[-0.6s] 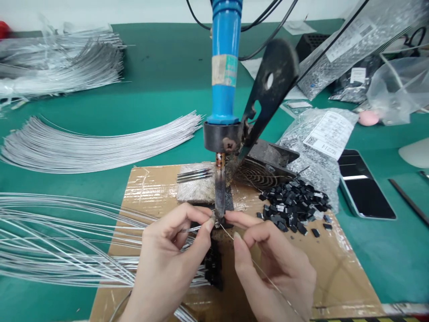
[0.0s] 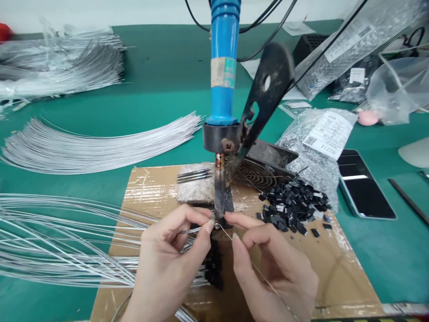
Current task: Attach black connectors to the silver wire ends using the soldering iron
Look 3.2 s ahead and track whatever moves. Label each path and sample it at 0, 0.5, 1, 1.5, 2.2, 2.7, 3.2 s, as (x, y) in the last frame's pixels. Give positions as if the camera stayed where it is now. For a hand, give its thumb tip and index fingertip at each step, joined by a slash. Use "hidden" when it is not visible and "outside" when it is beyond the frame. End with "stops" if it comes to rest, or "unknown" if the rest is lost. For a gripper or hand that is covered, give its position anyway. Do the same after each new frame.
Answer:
right hand: (235, 237)/(239, 258) (234, 237)/(236, 256) (233, 238)/(238, 255) (233, 238)/(234, 254) (234, 238)/(233, 254) (234, 238)/(232, 252) (236, 237)/(230, 250)

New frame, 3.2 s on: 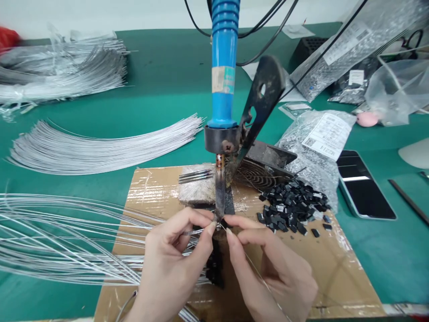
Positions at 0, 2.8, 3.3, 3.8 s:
thin solder wire: (257, 271) hidden (277, 288) (258, 299)
pair of silver wires: hidden (119, 163) (133, 202) (153, 258)
left hand: (210, 225)/(216, 236) (140, 156)/(140, 151) unknown

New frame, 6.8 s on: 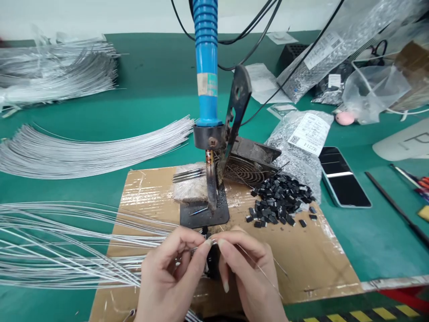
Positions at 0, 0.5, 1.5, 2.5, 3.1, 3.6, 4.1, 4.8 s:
thin solder wire: (257, 266) (258, 266) (266, 266) (266, 271) (261, 266) stops
pair of silver wires: (191, 249) (192, 253) (192, 257) (192, 258) (193, 259) (195, 262) stops
left hand: (206, 243)/(205, 254) (205, 246)/(204, 259) (211, 251)/(203, 268) (215, 254)/(204, 269) (207, 252)/(202, 269) (208, 255)/(202, 275) stops
right hand: (222, 241)/(212, 241) (220, 245)/(213, 252) (229, 246)/(215, 254) (232, 246)/(216, 243) (221, 252)/(214, 260) (222, 254)/(218, 264) (222, 251)/(214, 260) (223, 251)/(219, 265)

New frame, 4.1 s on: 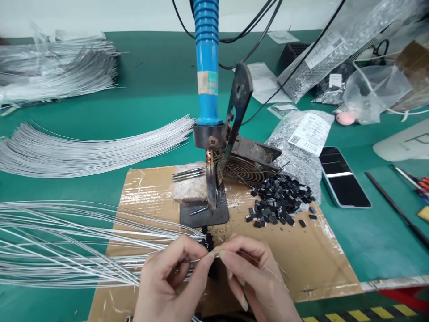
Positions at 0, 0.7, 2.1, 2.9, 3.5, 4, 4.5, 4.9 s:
left hand: (208, 254)/(203, 271) (210, 254)/(203, 273) (212, 248)/(208, 262) (210, 246)/(207, 258) (206, 246)/(206, 257) (205, 252)/(211, 259) (206, 253)/(209, 263) (206, 253)/(209, 258)
right hand: (221, 251)/(214, 260) (222, 251)/(218, 265) (223, 248)/(217, 249) (225, 244)/(214, 249) (219, 246)/(213, 252) (222, 246)/(215, 258) (223, 247)/(218, 261) (224, 244)/(217, 257)

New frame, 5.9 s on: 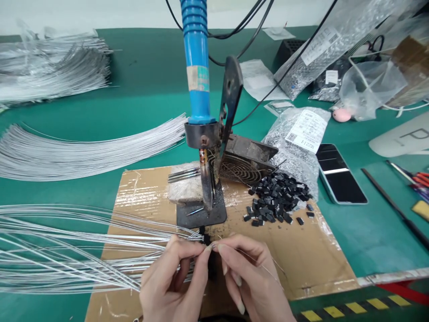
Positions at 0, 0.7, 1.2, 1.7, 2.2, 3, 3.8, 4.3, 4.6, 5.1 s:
thin solder wire: (259, 264) (264, 264) (277, 263) (272, 261) (278, 259) (272, 264) (270, 270) (259, 270) (253, 264) (246, 256)
pair of silver wires: (192, 256) (190, 252) (190, 248) (190, 248) (191, 248) (194, 253) (195, 252) (194, 242) (189, 236) (186, 229)
small black connector: hidden hidden (247, 214) (243, 215) (241, 221) (220, 246) (220, 247) (220, 234) (212, 228) (210, 219)
left hand: (204, 253)/(205, 257) (202, 246)/(200, 250) (201, 242)/(201, 246) (203, 242)/(203, 243) (203, 243)/(202, 250) (218, 249)/(210, 258) (218, 248)/(212, 258) (209, 238)/(207, 246) (206, 232)/(204, 238) (203, 224)/(203, 229)
right hand: (221, 243)/(212, 255) (232, 235)/(226, 235) (250, 218)/(248, 212) (247, 219)/(245, 214) (243, 224)/(238, 221) (224, 242)/(222, 241) (228, 240)/(220, 243) (249, 239)/(240, 241) (241, 235)/(245, 259) (226, 230)/(233, 252)

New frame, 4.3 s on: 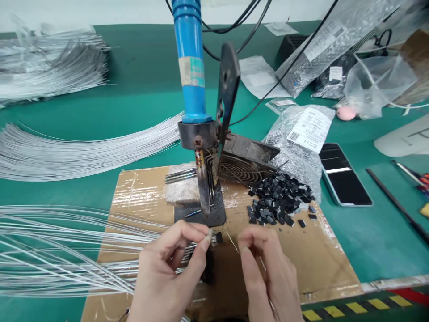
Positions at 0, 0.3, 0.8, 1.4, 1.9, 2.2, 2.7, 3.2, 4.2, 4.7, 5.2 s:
thin solder wire: (258, 277) (252, 271) (245, 262) (246, 259) (247, 260) (247, 261) stops
pair of silver wires: (191, 246) (186, 240) (183, 233) stops
small black connector: (218, 238) (210, 231) (208, 223) stops
left hand: (207, 242)/(205, 250) (204, 235)/(202, 242) (200, 227)/(201, 233) (199, 222)/(200, 228) (198, 222)/(199, 228) (197, 223)/(199, 229) (198, 223)/(199, 228) (201, 224)/(200, 229) (197, 223)/(200, 230) (201, 224)/(201, 231) (201, 225)/(202, 231)
right hand: (248, 244)/(239, 246) (240, 239)/(244, 266) (225, 234)/(231, 257) (223, 231)/(233, 254) (223, 233)/(233, 255) (223, 232)/(232, 255) (225, 230)/(231, 255) (223, 231)/(231, 255) (222, 232)/(229, 254) (223, 231)/(230, 254) (220, 233)/(229, 253)

